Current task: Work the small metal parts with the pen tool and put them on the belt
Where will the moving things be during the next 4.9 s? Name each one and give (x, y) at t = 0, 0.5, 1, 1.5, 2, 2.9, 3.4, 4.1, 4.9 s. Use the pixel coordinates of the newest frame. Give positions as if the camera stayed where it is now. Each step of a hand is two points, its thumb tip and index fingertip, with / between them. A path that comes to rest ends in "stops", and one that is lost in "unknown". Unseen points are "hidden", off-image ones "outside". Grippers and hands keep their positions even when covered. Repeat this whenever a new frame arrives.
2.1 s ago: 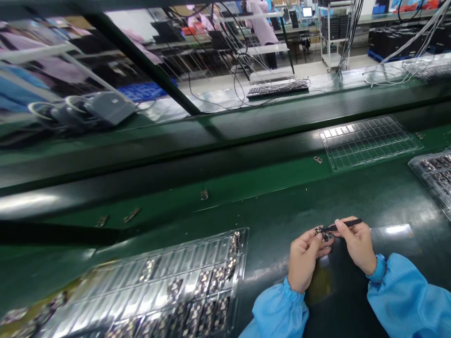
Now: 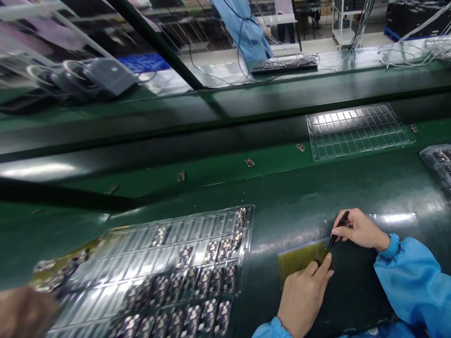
black pen-shaped tweezers: (338, 230) (337, 232) (340, 230) (344, 219) (340, 220) (353, 210) (351, 210) (347, 211) (347, 212)
small metal part: (300, 147) (300, 147) (300, 147) (300, 147) (267, 152) (299, 202) (332, 217) (327, 216) (327, 216)
left hand: (327, 272)/(331, 257) (327, 272)/(332, 256) (328, 271)/(331, 256) (301, 229)/(301, 224) (276, 153)/(273, 154) (297, 209)/(297, 206) (333, 221)/(329, 218) (334, 220)/(328, 215) (327, 217)/(327, 217)
right hand: (330, 232)/(335, 231) (330, 234)/(335, 232) (330, 235)/(337, 233) (338, 215)/(343, 219) (338, 213)/(340, 219) (352, 205)/(351, 210) (346, 206)/(345, 209) (342, 207)/(341, 209) (342, 208)/(340, 211)

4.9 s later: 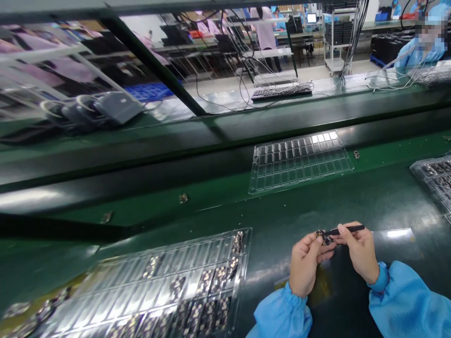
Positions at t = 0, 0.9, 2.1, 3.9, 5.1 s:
black pen-shaped tweezers: (345, 230) (353, 233) (340, 254) (370, 214) (350, 224)
small metal part: (324, 237) (210, 200) stops
small metal part: (357, 154) (357, 154) (357, 154) (359, 202) (329, 230)
left hand: (326, 236)/(326, 236) (204, 184)/(204, 185) (332, 306)/(335, 282) (319, 200)/(312, 200) (334, 232)/(330, 229)
right hand: (340, 227)/(339, 230) (344, 233)/(341, 228) (330, 256)/(337, 253) (366, 211)/(362, 213) (344, 220)/(345, 225)

